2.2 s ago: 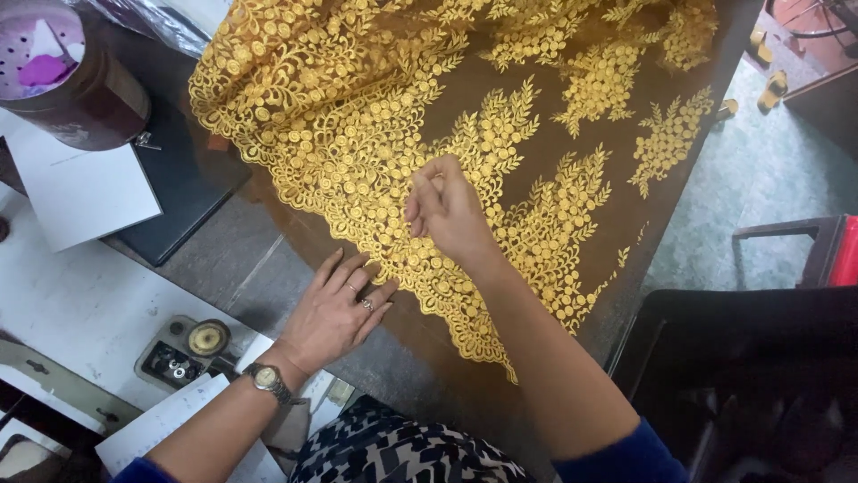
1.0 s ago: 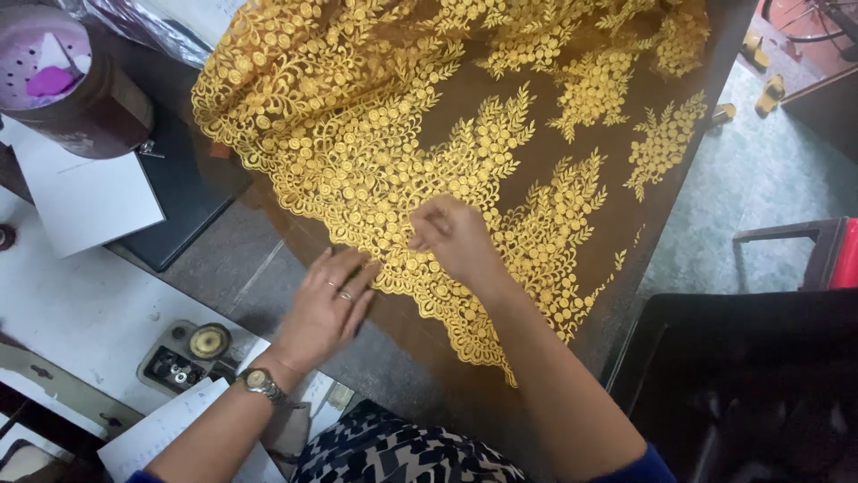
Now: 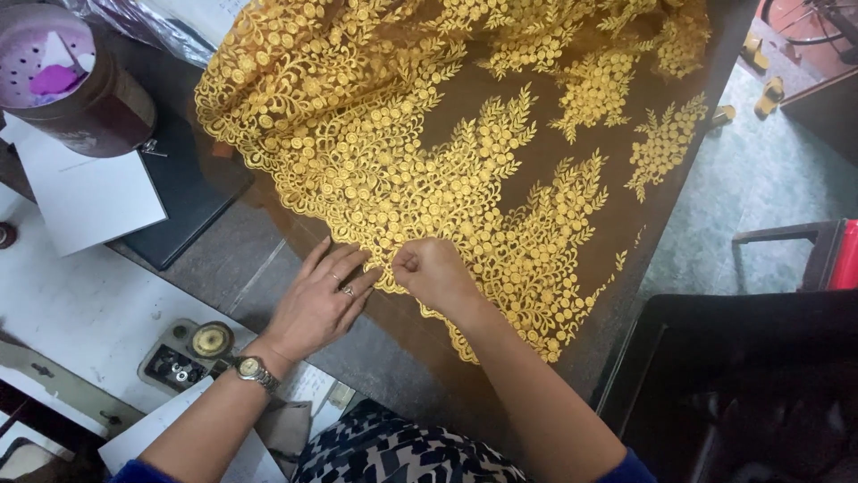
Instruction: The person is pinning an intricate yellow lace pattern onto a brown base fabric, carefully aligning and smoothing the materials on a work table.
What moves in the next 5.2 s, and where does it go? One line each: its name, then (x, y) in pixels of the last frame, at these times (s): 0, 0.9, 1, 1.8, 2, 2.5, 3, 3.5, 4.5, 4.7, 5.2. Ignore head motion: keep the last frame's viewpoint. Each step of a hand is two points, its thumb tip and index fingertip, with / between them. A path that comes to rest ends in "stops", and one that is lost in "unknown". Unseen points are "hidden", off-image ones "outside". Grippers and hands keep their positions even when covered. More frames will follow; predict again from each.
right hand: (394, 275)/(397, 273) (388, 272)/(392, 269) (384, 272)/(390, 266) (383, 268)/(389, 266) (385, 270)/(389, 264) (387, 272)/(391, 266) (381, 265)/(385, 260) (370, 251)/(369, 243) (374, 189)/(370, 189) (382, 172)/(380, 173) (386, 165)/(386, 162)

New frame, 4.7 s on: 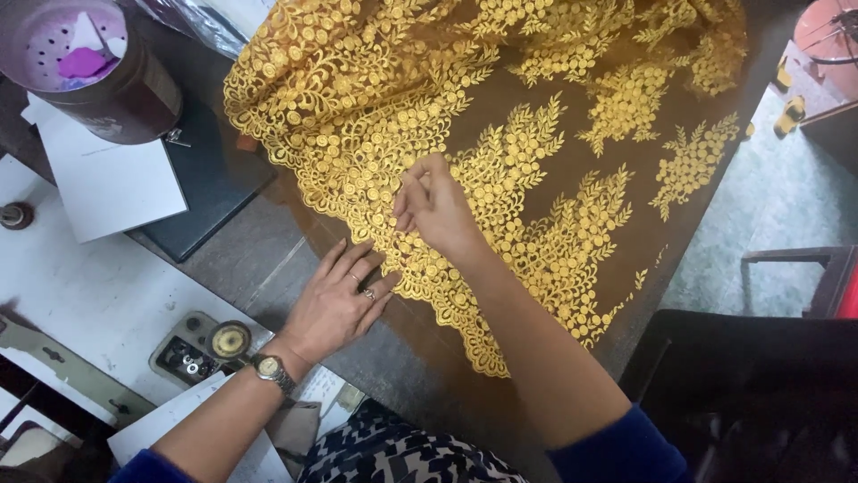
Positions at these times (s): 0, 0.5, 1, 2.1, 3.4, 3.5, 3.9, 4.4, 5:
left hand: (392, 295)/(395, 279) (393, 295)/(397, 279) (392, 295)/(400, 279) (388, 288)/(386, 256) stops
right hand: (412, 178)/(409, 178) (416, 171)/(416, 168) (409, 166)/(403, 160) (394, 255)/(398, 252) (387, 252)/(391, 247) stops

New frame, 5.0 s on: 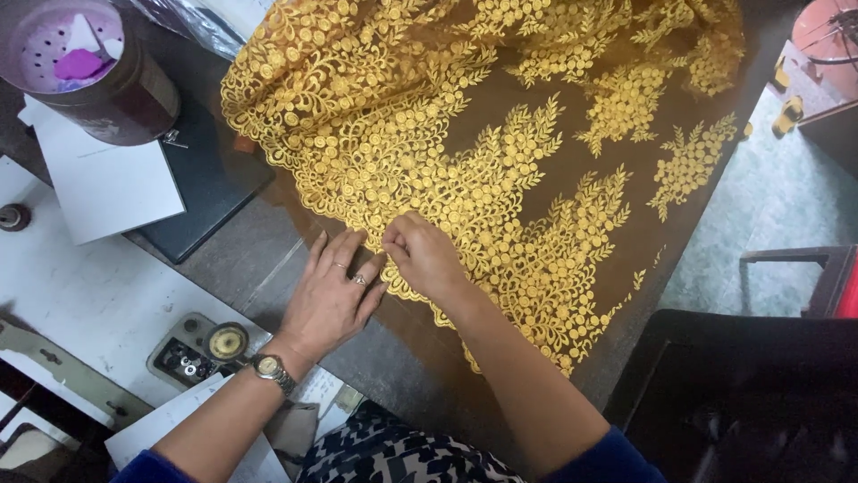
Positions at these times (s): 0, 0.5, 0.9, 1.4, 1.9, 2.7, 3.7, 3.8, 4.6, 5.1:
yellow embroidered lace fabric: (480, 161) (481, 155) (480, 155) (478, 151) (488, 147) (499, 164) (481, 117) (468, 107) (439, 55) (460, 66)
left hand: (386, 288)/(384, 260) (386, 286)/(379, 261) (388, 285)/(382, 261) (387, 286)/(383, 261) (393, 283)/(391, 253) (396, 250)/(396, 211) (357, 216)/(355, 186) (351, 217)/(347, 185) (325, 174)/(318, 148) (256, 17)/(240, 12)
right hand: (386, 250)/(388, 243) (374, 232)/(369, 223) (370, 227)/(367, 224) (425, 211)/(422, 205) (647, 281)/(645, 277) (533, 266)/(563, 242) (505, 252)/(536, 222) (499, 246)/(530, 217) (475, 184)/(501, 155) (443, 156)/(472, 131)

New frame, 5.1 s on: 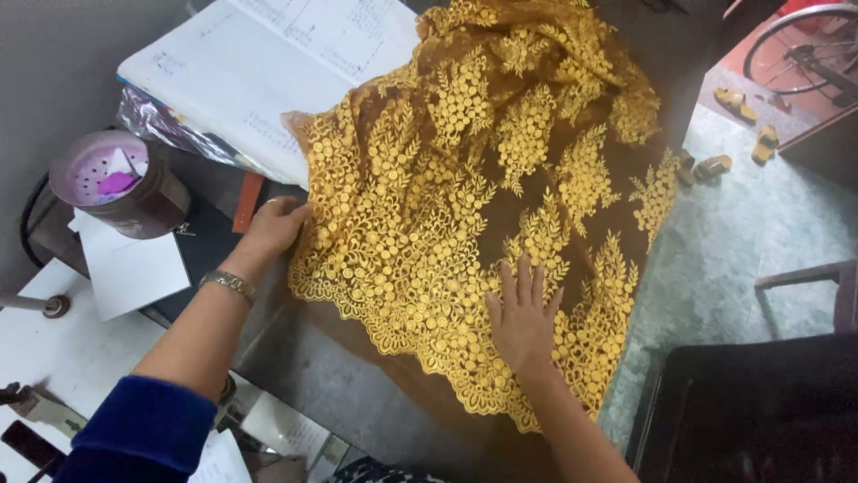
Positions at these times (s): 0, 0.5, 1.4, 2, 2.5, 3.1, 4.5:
yellow embroidered lace fabric: (483, 215) (510, 219) (498, 218) stops
left hand: (315, 208)/(298, 203) (441, 230)/(451, 224) (352, 151)/(334, 143) (375, 190)/(348, 158) (374, 208)/(364, 178) (292, 208)/(284, 203) (398, 163)/(377, 144)

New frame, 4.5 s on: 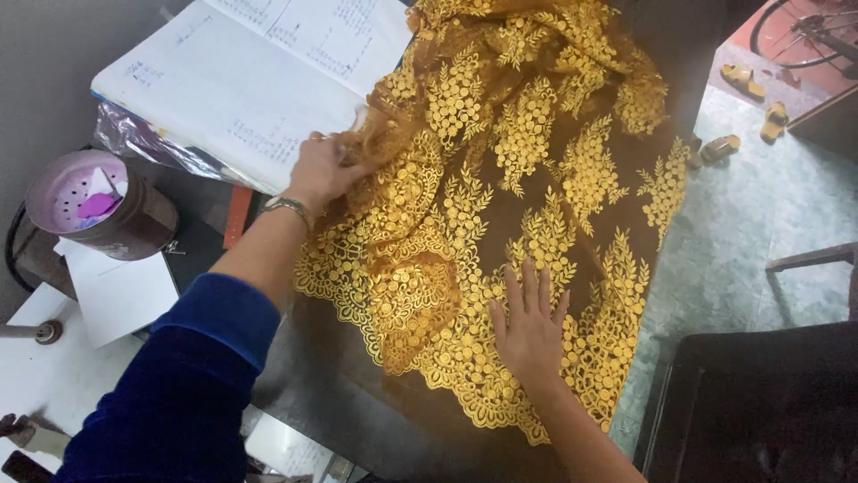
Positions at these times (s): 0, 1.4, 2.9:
yellow embroidered lace fabric: (493, 215) (443, 212) (438, 214)
left hand: (384, 166)/(359, 147) (8, 49)/outside (278, 244)/(280, 221)

